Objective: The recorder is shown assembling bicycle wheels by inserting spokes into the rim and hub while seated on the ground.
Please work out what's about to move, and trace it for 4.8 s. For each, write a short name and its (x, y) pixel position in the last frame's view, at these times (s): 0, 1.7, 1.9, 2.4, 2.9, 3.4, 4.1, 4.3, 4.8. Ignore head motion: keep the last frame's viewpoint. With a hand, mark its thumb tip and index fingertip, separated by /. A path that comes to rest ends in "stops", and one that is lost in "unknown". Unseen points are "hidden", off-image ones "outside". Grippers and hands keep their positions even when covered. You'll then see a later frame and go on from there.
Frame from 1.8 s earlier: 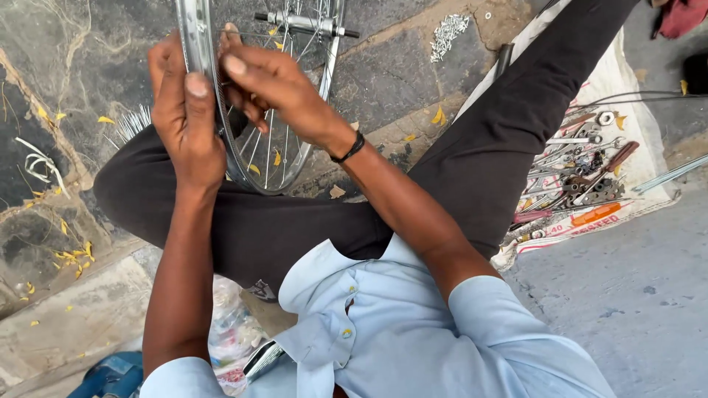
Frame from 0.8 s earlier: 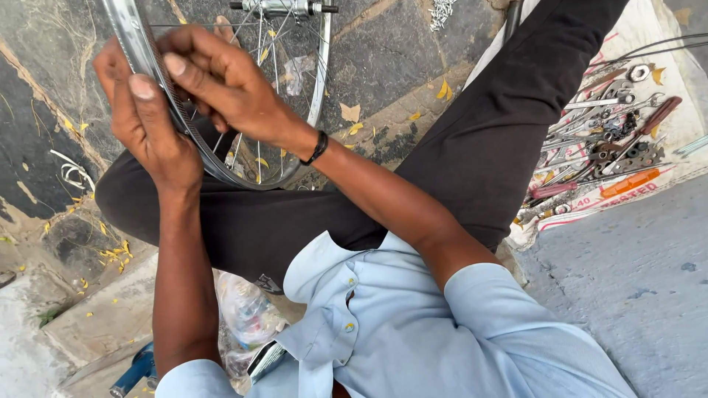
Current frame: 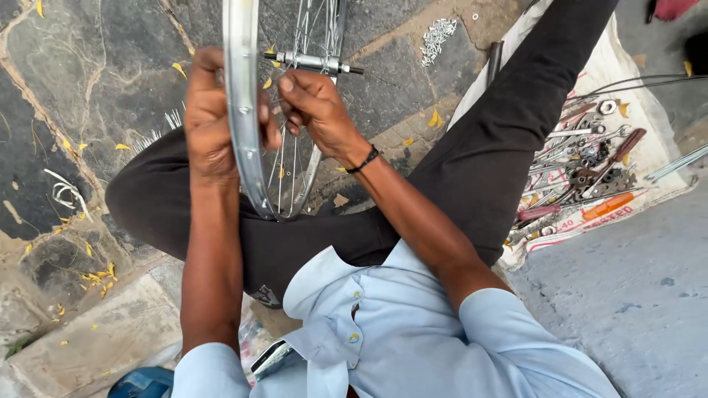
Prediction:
silver spoked bicycle wheel: (288, 83) (246, 59) (242, 31) (253, 7) (223, 61) (196, 77) (208, 69) (207, 70) (214, 64)
left hand: (241, 98)/(221, 57) (271, 94)/(232, 50) (283, 100)/(235, 58) (294, 91)/(249, 48) (284, 98)/(237, 60) (284, 104)/(232, 66) (283, 102)/(243, 66) (289, 102)/(248, 67) (290, 99)/(250, 59)

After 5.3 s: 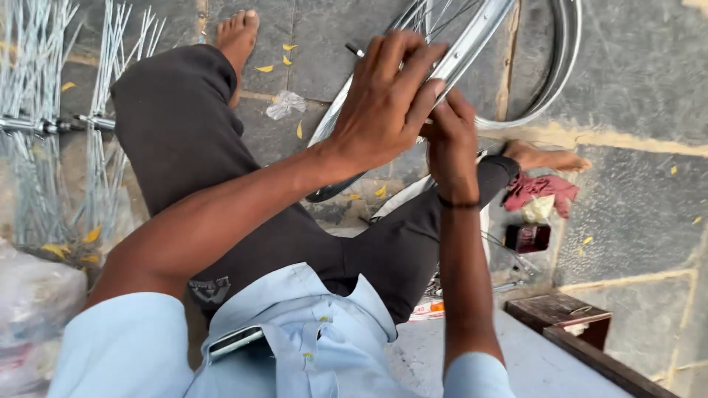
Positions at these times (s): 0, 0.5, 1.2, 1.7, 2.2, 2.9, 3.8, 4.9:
silver spoked bicycle wheel: (415, 72) (401, 68) (388, 84) (380, 71) (362, 63) (373, 50) (379, 61) (411, 56)
left hand: (432, 87)/(421, 68) (399, 85)/(398, 49) (417, 74)/(409, 45) (409, 110)/(403, 62) (409, 103)/(405, 62) (415, 117)/(411, 57) (428, 115)/(427, 61) (407, 134)/(398, 97)
right hand: (436, 97)/(430, 81) (395, 106)/(386, 62) (417, 85)/(416, 70) (372, 97)/(386, 95) (369, 96)/(364, 103) (372, 62)/(379, 58) (383, 65)/(382, 54) (448, 88)/(445, 91)

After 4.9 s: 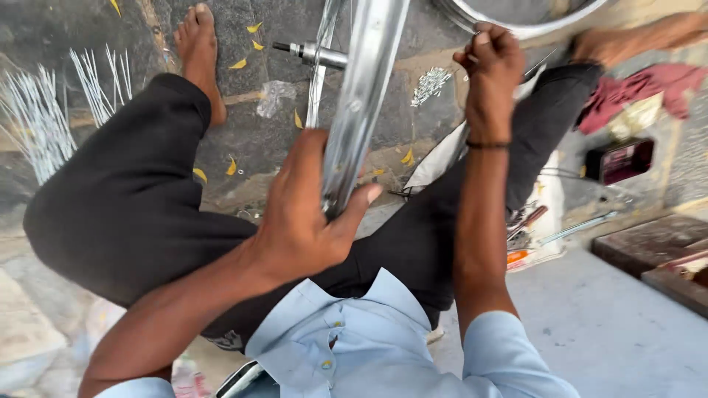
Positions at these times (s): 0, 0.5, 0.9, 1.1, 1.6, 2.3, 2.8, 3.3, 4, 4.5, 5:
silver spoked bicycle wheel: (354, 83) (293, 139) (263, 153) (315, 125) (326, 190) (352, 146) (353, 146) (346, 132) (380, 146) (385, 138) (405, 82)
left hand: (374, 190)/(348, 148) (356, 209)/(326, 181) (338, 218)/(314, 180) (328, 176)/(320, 164) (326, 191)/(314, 137) (301, 153)/(291, 126) (295, 151)/(285, 118) (304, 160)/(304, 121) (357, 166)/(363, 110) (364, 198)/(350, 153) (417, 162)/(386, 96)
right hand: (476, 38)/(474, 42) (326, 214)/(307, 181) (316, 203)/(303, 166) (364, 152)/(358, 128) (338, 178)/(304, 137) (307, 143)/(279, 146) (326, 156)/(285, 135) (320, 115)/(298, 138) (373, 141)/(345, 164) (406, 84)/(382, 99) (438, 97)/(446, 92)

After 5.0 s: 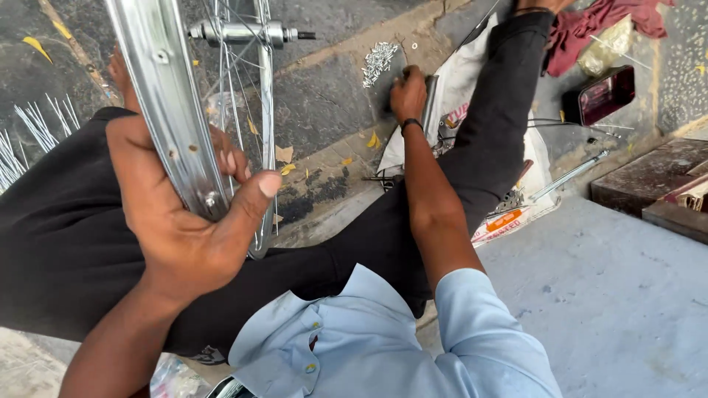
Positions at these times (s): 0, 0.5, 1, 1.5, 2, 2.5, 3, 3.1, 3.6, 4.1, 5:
silver spoked bicycle wheel: (205, 94) (217, 49) (216, 114) (169, 130) (165, 122) (217, 129) (224, 174) (225, 172) (238, 155) (238, 153) (264, 94)
small silver spoke nipple: hidden hidden (257, 153) (230, 158) hidden hidden hidden hidden hidden hidden hidden
left hand: (261, 172)/(183, 114) (278, 144)/(231, 104) (295, 163)/(247, 126) (283, 169)/(231, 146) (279, 171)/(235, 144) (212, 170)/(182, 115) (165, 204)/(154, 146) (162, 205)/(150, 147) (156, 195)/(141, 146) (162, 198)/(147, 150) (322, 146)/(269, 84)
right hand: (397, 79)/(404, 72) (399, 72)/(406, 71) (272, 138)/(264, 131) (240, 154)/(226, 114) (236, 161)/(214, 147) (257, 142)/(230, 111) (202, 177)/(171, 169) (200, 195)/(168, 174) (190, 191)/(158, 154) (196, 169)/(153, 149) (305, 113)/(291, 91)

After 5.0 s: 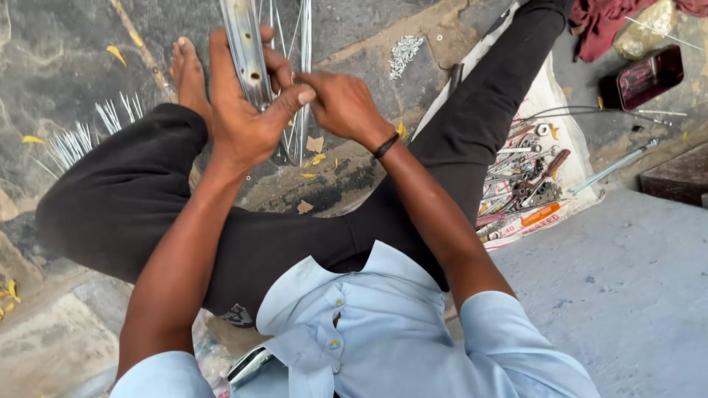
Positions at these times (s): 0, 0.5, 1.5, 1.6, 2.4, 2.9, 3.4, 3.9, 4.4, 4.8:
silver spoked bicycle wheel: (269, 66) (272, 60) (255, 29) (262, 28) (217, 85) (195, 91) (230, 122) (267, 110) (276, 115) (279, 114)
left hand: (310, 97)/(266, 45) (302, 83)/(273, 3) (295, 135)/(255, 108) (300, 129)/(263, 100) (288, 133)/(235, 81) (279, 135)/(229, 88) (229, 125)/(207, 84) (248, 122)/(253, 88) (250, 115)/(252, 64) (263, 111)/(261, 70)
right hand: (309, 92)/(296, 73) (295, 31)/(291, 16) (422, 57)/(425, 51) (427, 54)/(431, 51) (235, 98)/(205, 66) (232, 96)/(185, 48) (259, 138)/(229, 100) (288, 91)/(284, 110) (299, 93)/(280, 105) (305, 100)/(290, 109)

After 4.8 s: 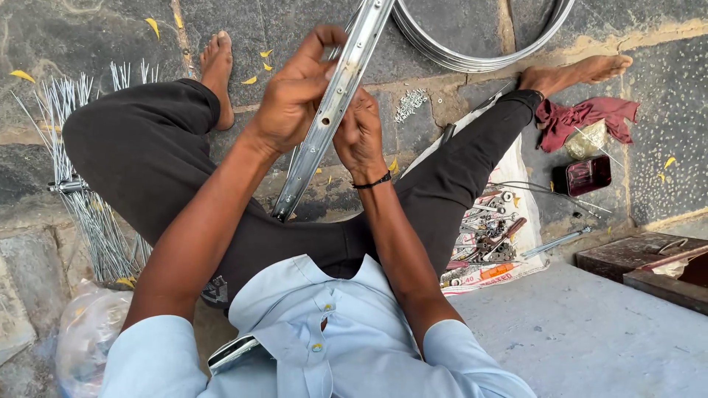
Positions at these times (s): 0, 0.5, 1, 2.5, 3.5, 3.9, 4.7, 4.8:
silver spoked bicycle wheel: (335, 94) (351, 91) (339, 95) outside (312, 36) (300, 37) (317, 94) (332, 97)
left hand: (342, 80)/(350, 47) (359, 94)/(362, 52) (343, 75)/(347, 34) (372, 73)/(343, 13) (347, 92)/(330, 56) (349, 94)/(331, 60) (305, 67)/(304, 56) (302, 75)/(300, 60)
right hand: (351, 94)/(334, 97) (355, 92)/(338, 86) (352, 88)/(335, 83) (407, 74)/(413, 70) (340, 61)/(339, 26) (334, 62)/(337, 37) (319, 81)/(302, 67) (318, 83)/(299, 63)

